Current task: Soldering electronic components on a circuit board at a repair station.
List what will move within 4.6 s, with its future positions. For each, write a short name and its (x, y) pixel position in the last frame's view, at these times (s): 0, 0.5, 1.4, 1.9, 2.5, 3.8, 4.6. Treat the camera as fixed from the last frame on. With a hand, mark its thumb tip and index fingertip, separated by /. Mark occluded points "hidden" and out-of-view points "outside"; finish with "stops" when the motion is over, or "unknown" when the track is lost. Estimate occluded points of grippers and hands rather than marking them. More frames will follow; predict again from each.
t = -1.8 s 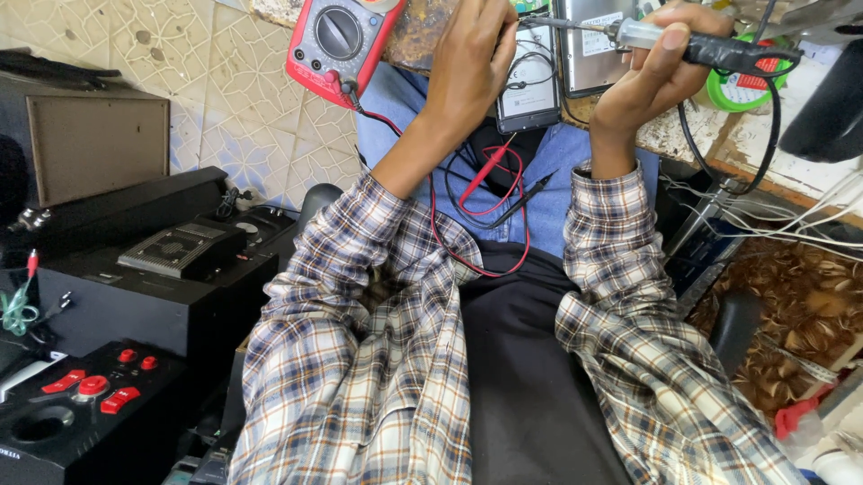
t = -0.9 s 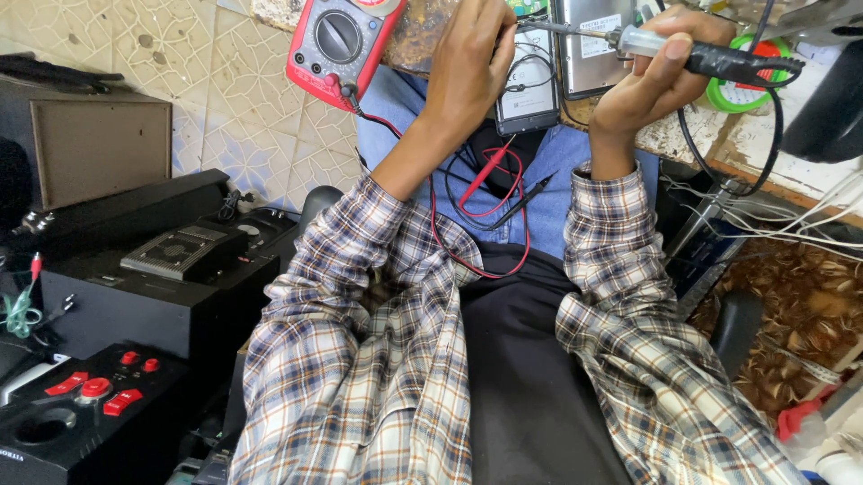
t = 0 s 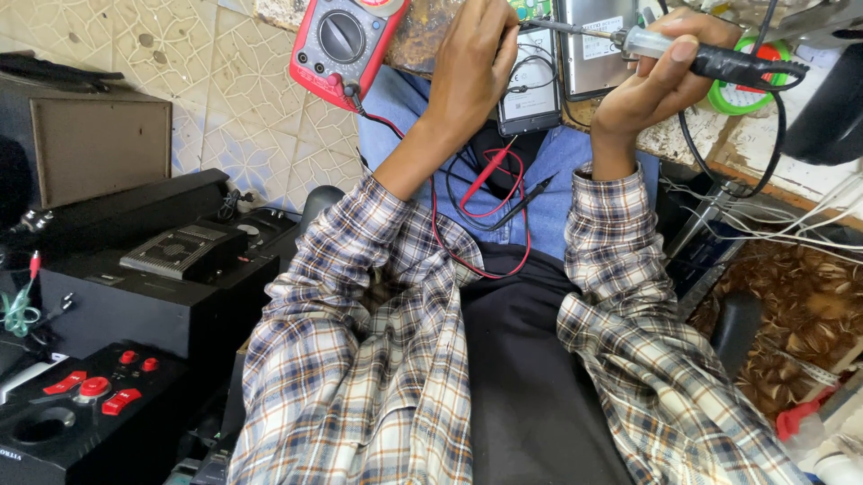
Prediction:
thin black wire: (538, 58) (539, 59) (537, 59) (542, 60) (534, 72) (529, 85) (532, 80)
left hand: (509, 28)/(503, 37) (508, 28)/(503, 35) (489, 51)/(473, 53) (516, 50)/(517, 54) (505, 47)/(510, 37) (535, 55)/(519, 55) (513, 39)/(507, 47)

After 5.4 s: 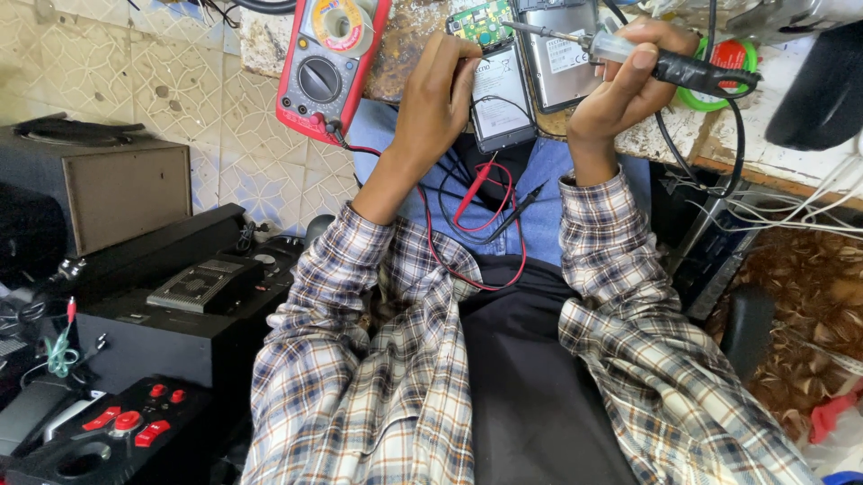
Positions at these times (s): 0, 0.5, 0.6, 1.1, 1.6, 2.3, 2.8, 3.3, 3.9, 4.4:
left hand: (474, 61)/(476, 61) (492, 48)/(486, 53) (490, 46)/(485, 51) stops

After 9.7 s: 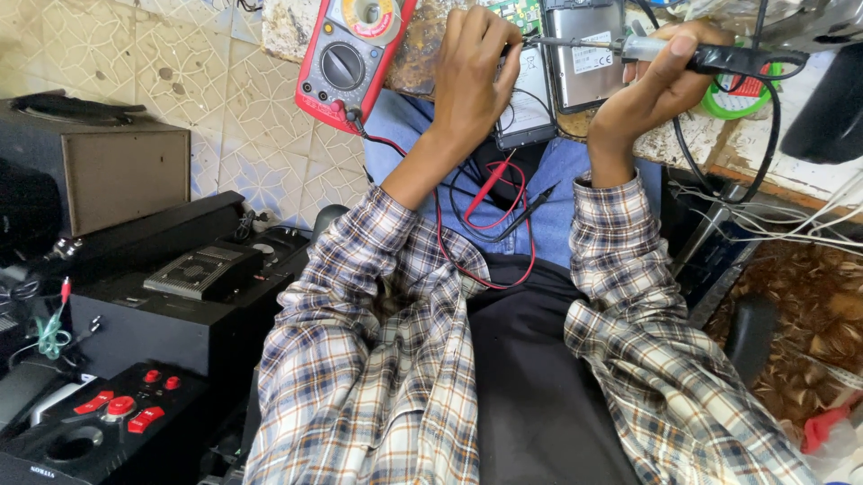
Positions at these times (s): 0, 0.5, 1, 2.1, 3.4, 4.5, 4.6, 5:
soldering iron with black taped handle: (670, 53) (671, 48) (670, 51) (677, 57) (594, 35) (519, 40) (519, 40) (595, 44)
right hand: (688, 48)/(666, 55) (685, 47)/(664, 51) (683, 48)/(657, 55) (695, 54)/(667, 48) (596, 42)/(587, 20) (515, 42)/(510, 26) (512, 42)/(511, 26) (597, 39)/(591, 26)

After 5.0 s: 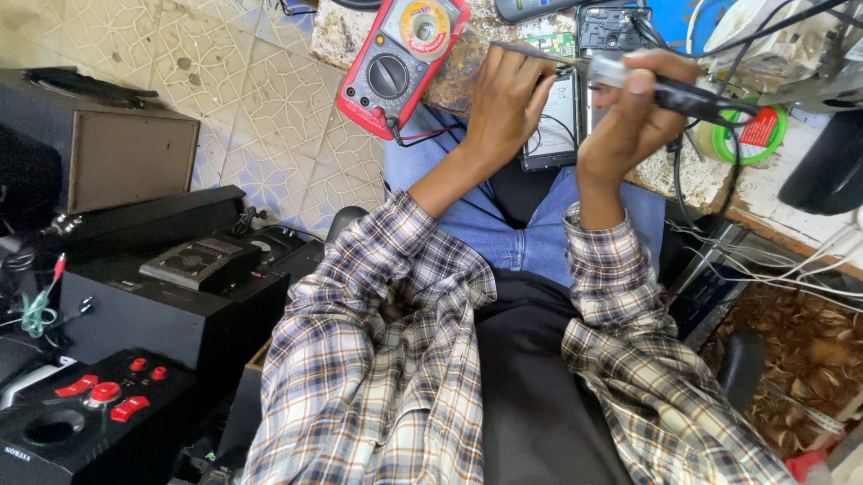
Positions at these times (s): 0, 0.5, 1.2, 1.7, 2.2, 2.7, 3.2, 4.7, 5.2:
soldering iron with black taped handle: (636, 84) (709, 114) (689, 107) (689, 106) (692, 105) (696, 108) (696, 108) (696, 98) (695, 98)
right hand: (641, 79)/(632, 67) (721, 104)/(705, 106) (702, 97)/(686, 96) (703, 94)/(685, 93) (705, 95)/(688, 93) (713, 99)/(693, 98) (713, 100)/(694, 96) (714, 88)/(694, 92) (713, 88)/(694, 90)

